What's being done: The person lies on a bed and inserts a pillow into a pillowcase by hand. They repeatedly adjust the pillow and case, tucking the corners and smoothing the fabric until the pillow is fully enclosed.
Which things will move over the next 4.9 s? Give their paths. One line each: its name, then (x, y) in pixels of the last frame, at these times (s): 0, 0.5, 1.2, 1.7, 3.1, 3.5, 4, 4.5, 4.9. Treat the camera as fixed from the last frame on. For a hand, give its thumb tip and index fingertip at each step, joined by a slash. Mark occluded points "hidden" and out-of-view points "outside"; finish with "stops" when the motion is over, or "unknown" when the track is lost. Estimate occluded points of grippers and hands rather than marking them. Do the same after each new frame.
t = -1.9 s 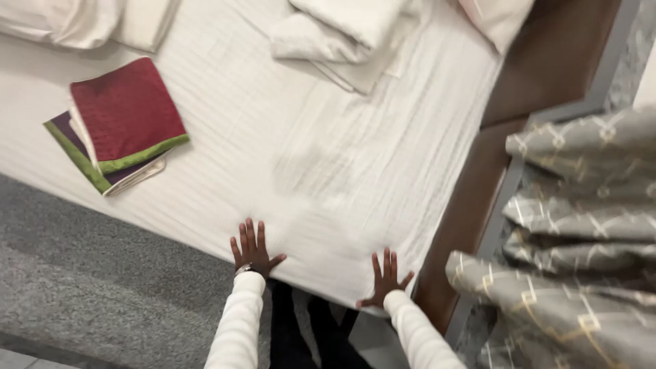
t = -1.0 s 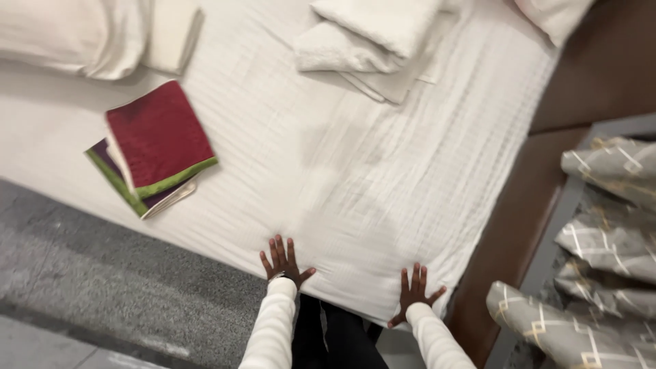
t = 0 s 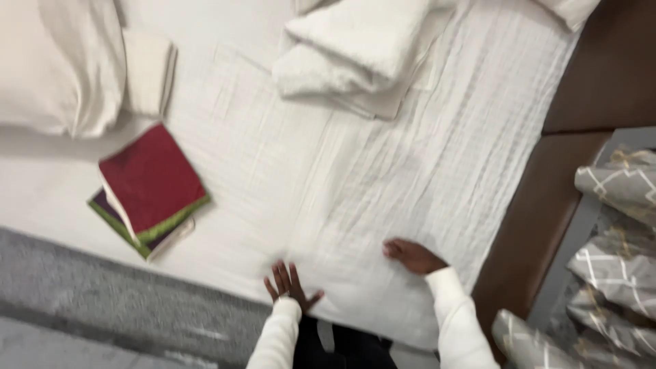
small white and pink cushion: (570, 9) (570, 9) (570, 9) (570, 9) (332, 204) (333, 229) (320, 258) (291, 288) (317, 242)
red, green and cream cushion cover: (152, 181) (152, 181) (152, 181) (152, 181) (152, 181) (152, 181) (152, 181) (180, 183) (153, 285)
folded white towel: (361, 53) (361, 53) (267, 8) outside stops
left hand: (325, 292)/(291, 259) (341, 227)/(323, 211) (323, 31)/(329, 22) (448, 0)/outside (307, 286)/(310, 274) (281, 261)/(272, 250) (192, 203)/(177, 215) (173, 194)/(173, 197) (137, 278)/(129, 291)
right hand: (387, 254)/(386, 248) (403, 147)/(377, 178) (416, 146)/(389, 173) (419, 147)/(397, 174) (402, 149)/(392, 166) (394, 248)/(392, 237) (346, 301)/(383, 260) (304, 321)/(332, 281) (300, 315)/(304, 292)

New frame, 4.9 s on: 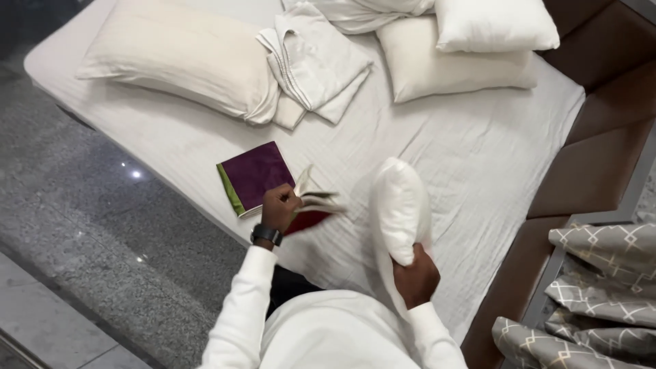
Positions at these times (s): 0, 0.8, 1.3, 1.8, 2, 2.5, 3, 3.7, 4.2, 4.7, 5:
small white and pink cushion: (400, 220) (424, 242) stops
red, green and cream cushion cover: (311, 205) (388, 227) (352, 231) (344, 227) (339, 225) (334, 243) (370, 231) (399, 225) (380, 225) (378, 215) (374, 212)
left hand: (299, 199)/(291, 205) (379, 233)/(368, 242) (354, 219)/(348, 231) (355, 224)/(352, 210) (333, 264)/(324, 223) (314, 225)/(316, 229) (289, 187)/(298, 183) (331, 224)/(327, 222) (308, 217)/(306, 216) (377, 249)/(372, 236) (364, 225)/(368, 208)
right hand: (371, 273)/(378, 257) (360, 254)/(367, 241) (365, 239)/(364, 249) (330, 284)/(323, 274) (342, 267)/(341, 257) (350, 254)/(352, 244) (467, 254)/(468, 249) (399, 266)/(405, 256) (401, 273)/(409, 270) (379, 234)/(377, 244) (379, 230)/(380, 212)

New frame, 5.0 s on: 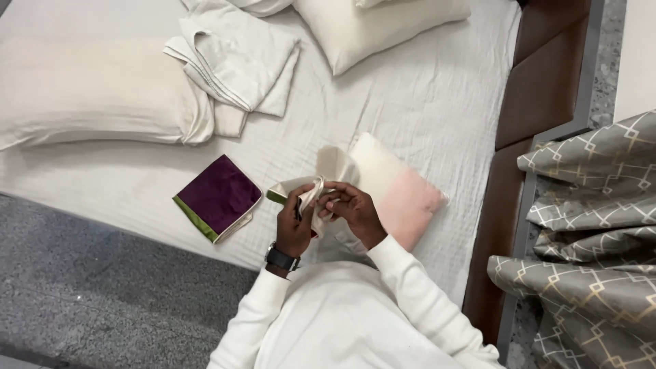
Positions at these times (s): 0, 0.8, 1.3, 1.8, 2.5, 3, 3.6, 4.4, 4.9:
red, green and cream cushion cover: (320, 187) (308, 187) (307, 189) (318, 192) (325, 189) (333, 167) (266, 187) stops
left hand: (313, 202)/(311, 185) (322, 205)/(319, 182) (321, 205)/(318, 187) (319, 209)/(320, 197) (246, 172)/(244, 164) (251, 155)/(248, 148) (265, 230)/(251, 231) (273, 237)/(271, 234) (284, 240)/(276, 243)
right hand: (330, 202)/(326, 184) (325, 204)/(326, 202) (322, 205)/(323, 198) (344, 190)/(350, 189) (403, 171)/(418, 182) (426, 133)/(434, 127) (348, 254)/(362, 213) stops

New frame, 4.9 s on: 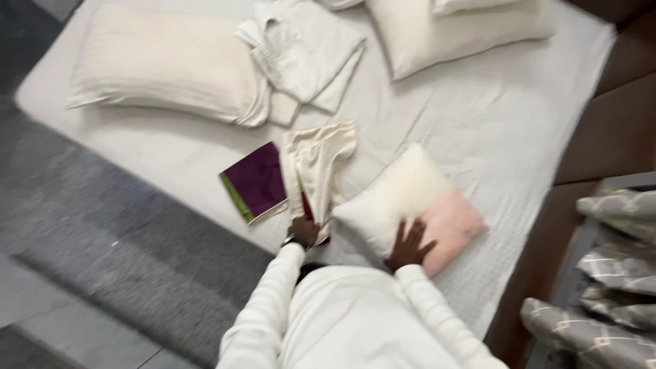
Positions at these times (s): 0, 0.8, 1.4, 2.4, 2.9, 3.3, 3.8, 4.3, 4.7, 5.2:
small white and pink cushion: (412, 209) (447, 219) (495, 250) (495, 162) (484, 214) (467, 247) (460, 265) (446, 236) (447, 218) (446, 205)
red, green and cream cushion cover: (314, 174) (338, 175) (360, 172) (360, 182) (360, 183) (343, 190) (333, 193) (352, 142) (380, 153) (388, 163)
left hand: (320, 227)/(311, 229) (347, 210)/(340, 200) (384, 228)/(393, 190) (338, 176)/(332, 167) (339, 173)/(347, 169) (323, 184)/(319, 180) (317, 160)/(312, 165) (375, 169)/(373, 158) (385, 197)/(376, 187) (395, 222)/(394, 213)
right hand: (383, 257)/(408, 218) (386, 225)/(384, 216) (446, 264)/(439, 247) (412, 228)/(417, 219) (404, 237)/(425, 222) (410, 239)/(430, 229) (438, 245)/(439, 248) (423, 248)/(422, 250) (434, 227)/(428, 232) (432, 207)/(429, 208)

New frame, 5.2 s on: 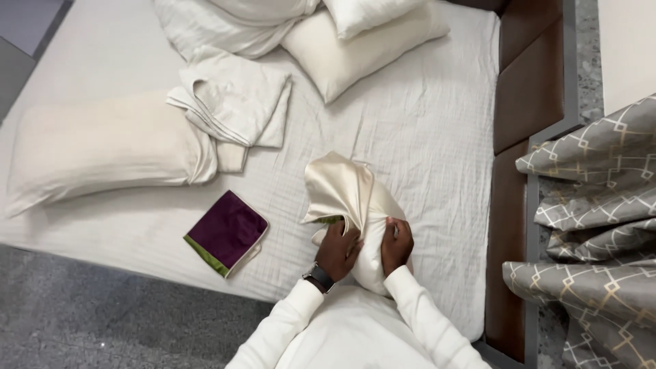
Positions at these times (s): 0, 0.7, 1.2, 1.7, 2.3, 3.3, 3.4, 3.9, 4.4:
small white and pink cushion: (371, 236) (368, 229) (360, 210) (350, 205) (341, 219) (337, 218) (338, 217) (324, 213) (333, 241)
red, green and cream cushion cover: (338, 190) (333, 184) (311, 179) (298, 184) (286, 189) (284, 195) (282, 193) (308, 141) (345, 180)
left hand: (361, 243)/(359, 234) (365, 239)/(349, 218) (330, 206)/(320, 207) (309, 236)/(295, 225) (285, 233)/(281, 225) (295, 243)/(291, 232) (298, 239)/(292, 227) (291, 181)/(285, 162) (341, 202)/(332, 196)
right hand: (392, 217)/(390, 218) (380, 239)/(383, 230) (330, 243)/(331, 203) (309, 235)/(302, 222) (375, 224)/(377, 229) (355, 233)/(365, 218) (355, 233)/(366, 217) (345, 268)/(348, 260) (337, 287)/(333, 279)

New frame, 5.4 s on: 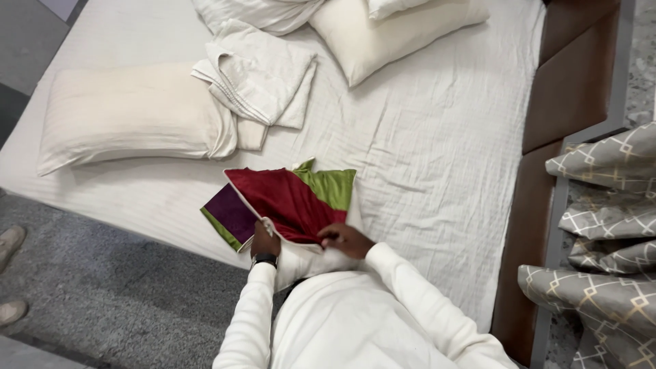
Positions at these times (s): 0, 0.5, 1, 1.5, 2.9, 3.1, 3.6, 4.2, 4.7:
small white and pink cushion: (318, 254) (325, 244) (315, 235) (324, 213) (363, 224) (366, 222) (356, 238) (353, 236) (362, 225)
red, green and cream cushion cover: (295, 202) (287, 196) (267, 189) (297, 160) (333, 175) (335, 176) (325, 171) (308, 181) (317, 177)
left hand: (277, 229)/(265, 221) (287, 231)/(271, 193) (311, 171)/(281, 164) (306, 164)/(312, 169) (291, 182)/(289, 190) (297, 192)/(297, 197) (310, 205)/(300, 189) (262, 199)/(271, 210) (316, 216)/(299, 201)
right hand: (323, 247)/(320, 240) (344, 221)/(356, 215) (324, 251)/(323, 201) (340, 251)/(324, 226) (321, 224)/(317, 193) (324, 217)/(316, 192) (322, 219)/(319, 197) (338, 208)/(337, 187) (319, 230)/(313, 192)

